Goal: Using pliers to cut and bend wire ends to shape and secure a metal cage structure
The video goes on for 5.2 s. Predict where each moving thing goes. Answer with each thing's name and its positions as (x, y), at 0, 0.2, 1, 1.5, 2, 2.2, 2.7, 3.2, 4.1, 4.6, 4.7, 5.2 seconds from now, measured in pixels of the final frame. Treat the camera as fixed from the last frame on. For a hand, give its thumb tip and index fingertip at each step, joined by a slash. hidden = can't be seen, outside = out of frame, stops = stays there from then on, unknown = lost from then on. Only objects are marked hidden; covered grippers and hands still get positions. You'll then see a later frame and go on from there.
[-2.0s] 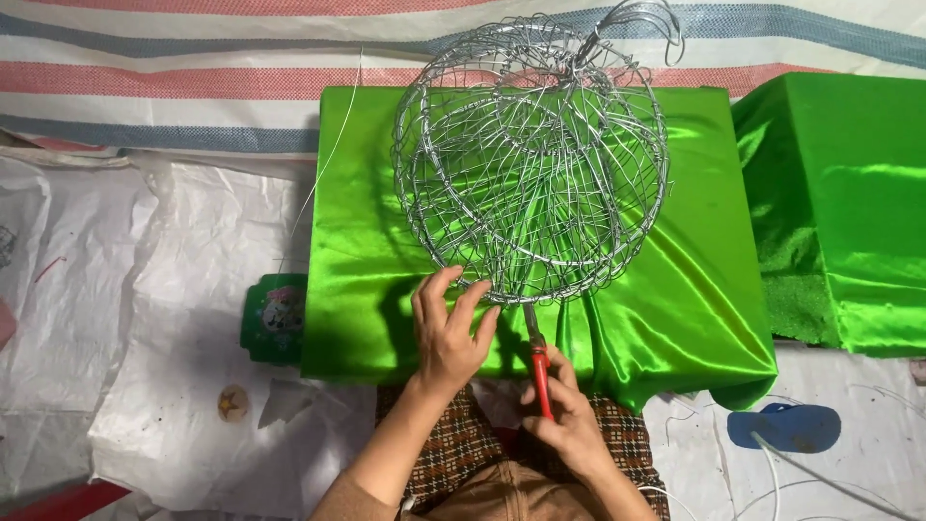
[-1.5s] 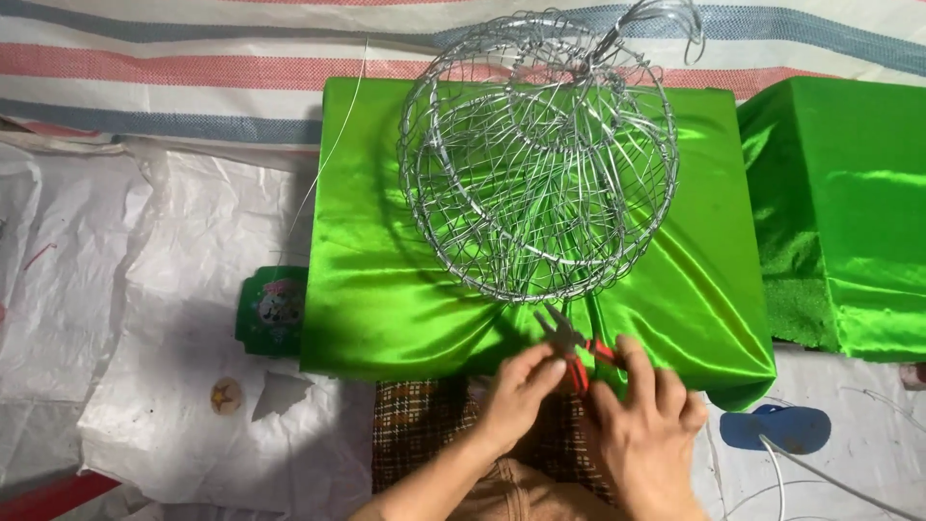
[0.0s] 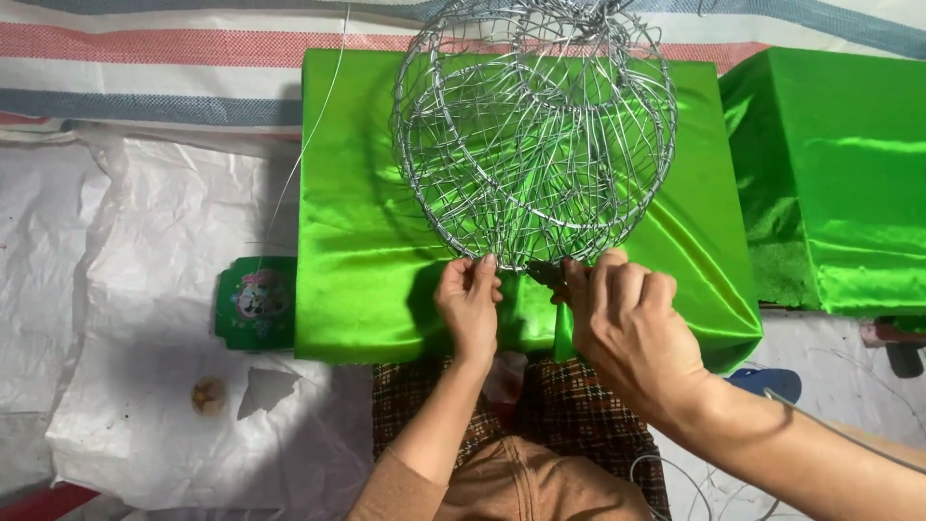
red-handled pliers: (560, 281) (562, 281) (573, 269) (551, 342) (551, 335) (541, 345) (538, 335) (546, 326) (564, 333) (558, 365) (550, 359) (536, 354)
left hand: (490, 259)/(488, 265) (494, 259)/(494, 259) (495, 251)/(507, 254) (487, 271)/(498, 273) (487, 274)/(497, 283) (489, 276)/(498, 281) (488, 270)/(498, 276) (493, 271)/(503, 282) (504, 287)/(514, 280) (507, 293)/(516, 278) (507, 294)/(516, 278) (514, 263)/(525, 233)
right hand: (601, 272)/(599, 242) (590, 273)/(609, 247) (618, 295)/(575, 265) (545, 397)/(552, 403) (543, 409)/(547, 403) (542, 415)/(543, 412) (535, 396)/(536, 398) (543, 376)/(527, 356) (568, 383)/(557, 389) (550, 436)/(544, 431) (539, 431)/(535, 427) (523, 418)/(519, 417)

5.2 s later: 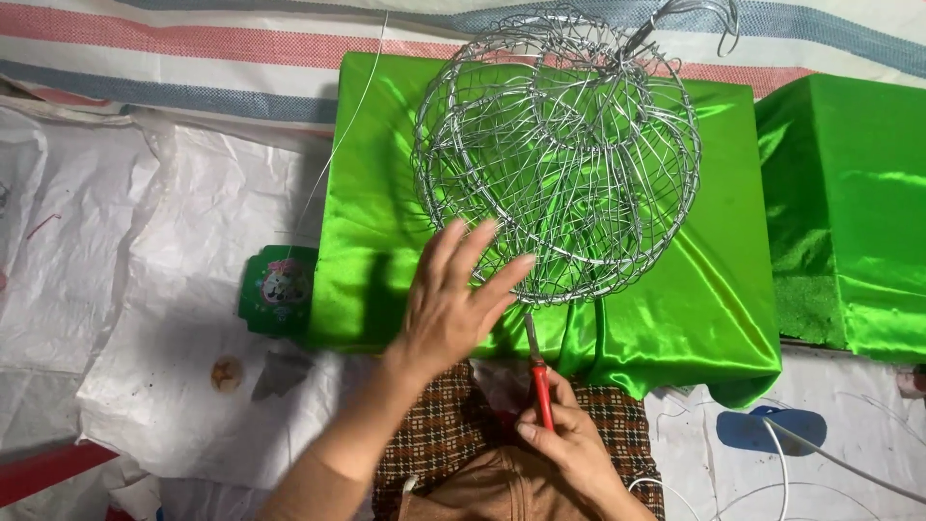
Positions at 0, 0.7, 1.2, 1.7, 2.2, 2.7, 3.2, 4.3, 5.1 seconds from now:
red-handled pliers: (538, 370) (535, 370) (542, 365) (538, 357) (560, 370) (556, 379) (548, 388) (511, 369) (508, 363)
left hand: (520, 279)/(529, 253) (507, 278)/(530, 283) (513, 274)/(538, 277) (518, 270)/(539, 274) (551, 287)/(556, 291) (560, 287)/(582, 270) (521, 374)/(525, 353) (504, 353)/(519, 328) (498, 339)/(514, 314)
right hand: (519, 433)/(516, 433) (516, 431)/(515, 427) (515, 433)/(523, 417) (506, 423)/(511, 401) (520, 432)/(532, 402) (517, 443)/(523, 417) (521, 466)/(517, 437) (494, 439)/(485, 384) (502, 423)/(494, 395)

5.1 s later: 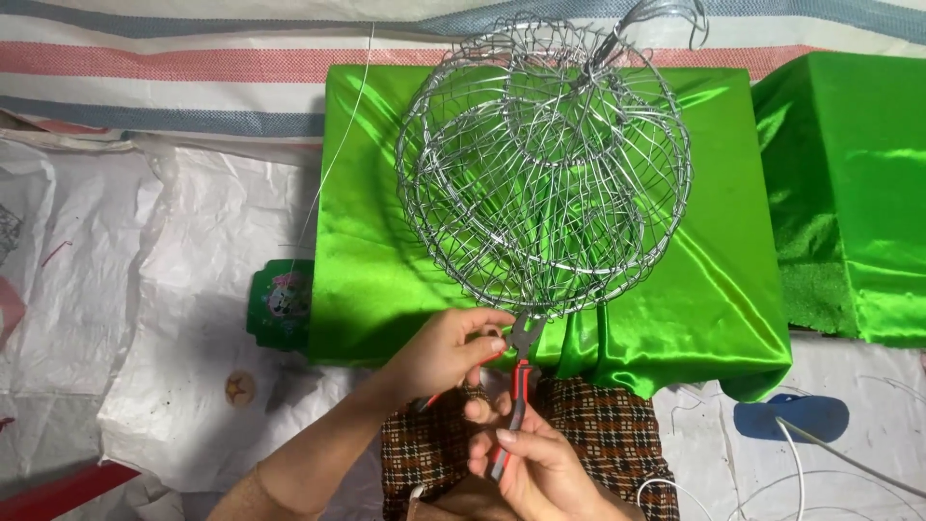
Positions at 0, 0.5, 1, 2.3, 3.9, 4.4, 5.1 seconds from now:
round silver wire cage: (544, 168) (544, 168) (544, 168) (544, 168) (544, 168) (553, 161) (566, 168)
red-handled pliers: (509, 373) (505, 377) (521, 378) (525, 377) (558, 404) (556, 396) (553, 384)
left hand: (497, 350)/(513, 322) (494, 354)/(508, 324) (505, 357)/(519, 334) (514, 342)/(515, 361) (492, 341)/(489, 311) (525, 296)/(530, 262) (546, 282)/(583, 264)
right hand: (504, 436)/(496, 406) (512, 419)/(468, 411) (537, 427)/(527, 436) (546, 407)/(533, 420) (532, 466)/(519, 453) unknown

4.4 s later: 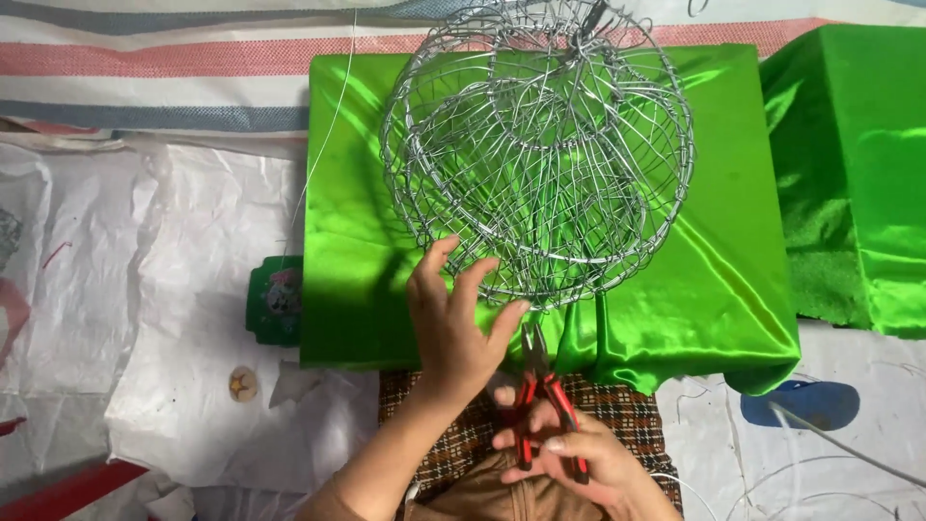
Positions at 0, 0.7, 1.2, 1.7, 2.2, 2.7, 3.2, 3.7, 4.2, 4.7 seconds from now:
round silver wire cage: (537, 151) (549, 158) (532, 156) (541, 147) (529, 110) (531, 92) (536, 123) (536, 145) (539, 130) (533, 92)
red-handled pliers: (554, 390) (550, 378) (567, 373) (559, 376) (557, 352) (529, 341) (551, 397) (630, 316) (640, 295) (654, 229)
left hand: (516, 291)/(518, 256) (535, 276)/(573, 256) (517, 262)/(570, 247) (550, 234)/(570, 231) (528, 186)/(516, 165) (507, 134)/(490, 116) (534, 171)/(518, 152) (576, 205)/(557, 190) (586, 176)/(565, 161) (578, 101)/(555, 88)

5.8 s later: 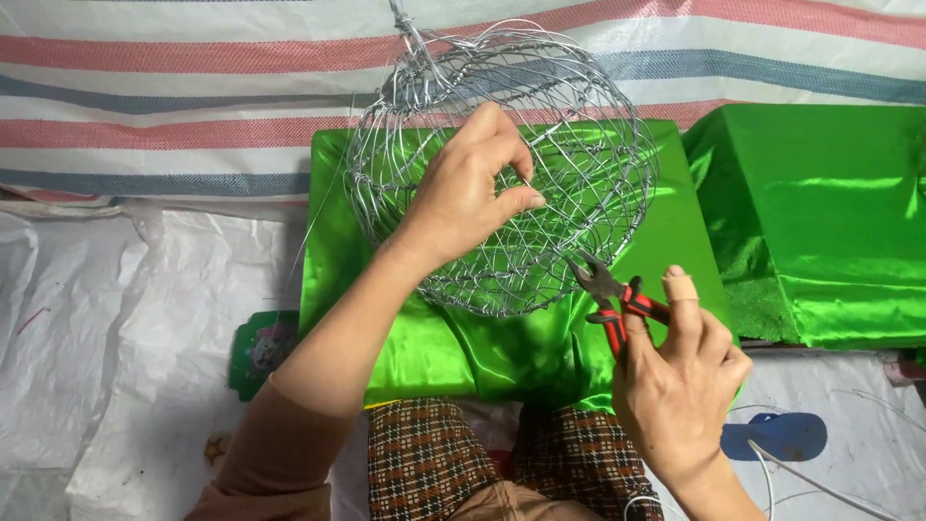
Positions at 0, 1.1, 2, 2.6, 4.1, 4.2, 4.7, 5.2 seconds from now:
round silver wire cage: (502, 171) (507, 172) (505, 177) (509, 212) (532, 220) (532, 221) stops
red-handled pliers: (612, 301) (590, 298) (597, 330) (609, 390) (591, 392) (588, 392) (596, 425) (566, 419)
left hand: (541, 191)/(521, 182) (537, 190)/(518, 177) (542, 220)/(525, 206) (547, 313)/(549, 309) (551, 344)/(567, 343) (550, 346)/(560, 345) (549, 349)/(550, 353) (553, 351)/(553, 352)
right hand: (632, 331)/(631, 302) (603, 318)/(606, 303) (615, 354)/(616, 329) (611, 454)/(607, 398) (605, 424)/(598, 403) (601, 422)/(597, 402) (599, 495)/(580, 433) (562, 481)/(544, 424)

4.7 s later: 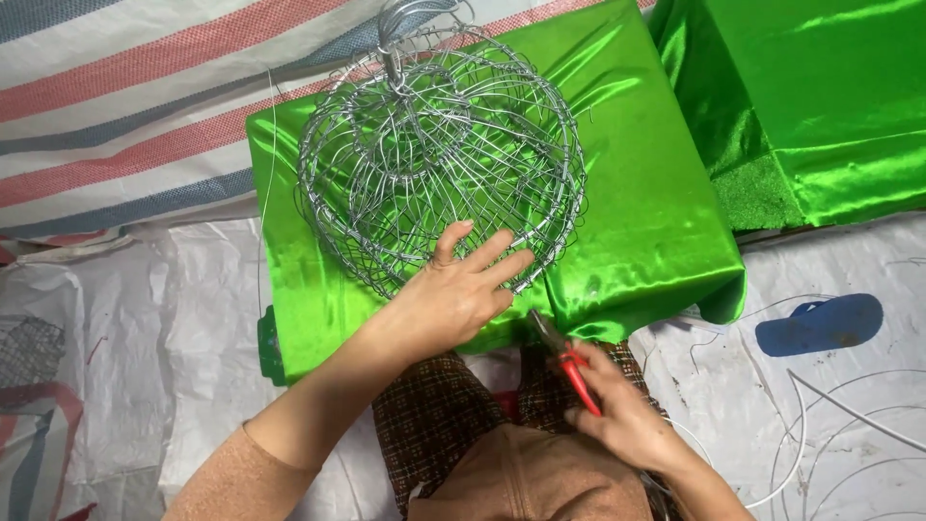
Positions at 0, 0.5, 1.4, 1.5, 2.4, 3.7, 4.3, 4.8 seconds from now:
round silver wire cage: (440, 168) (437, 173) (426, 155) (434, 151) (451, 163) (445, 173) (436, 159) (440, 158)
red-handled pliers: (567, 357) (537, 357) (569, 305) (559, 292) (549, 284) (559, 348) (538, 333) (542, 332)
left hand: (487, 300)/(491, 303) (491, 301)/(493, 302) (489, 276)/(493, 281) (495, 269)/(498, 276) (512, 207)/(541, 192) (507, 236)/(517, 186) (495, 245)/(498, 209) (500, 234)/(503, 209)
right hand: (576, 423)/(553, 368) (540, 416)/(516, 366) (602, 405)/(581, 355) (596, 377)/(578, 327) (591, 281)/(572, 238) (569, 382)/(551, 347) (530, 383)/(510, 346) (527, 367)/(514, 326)

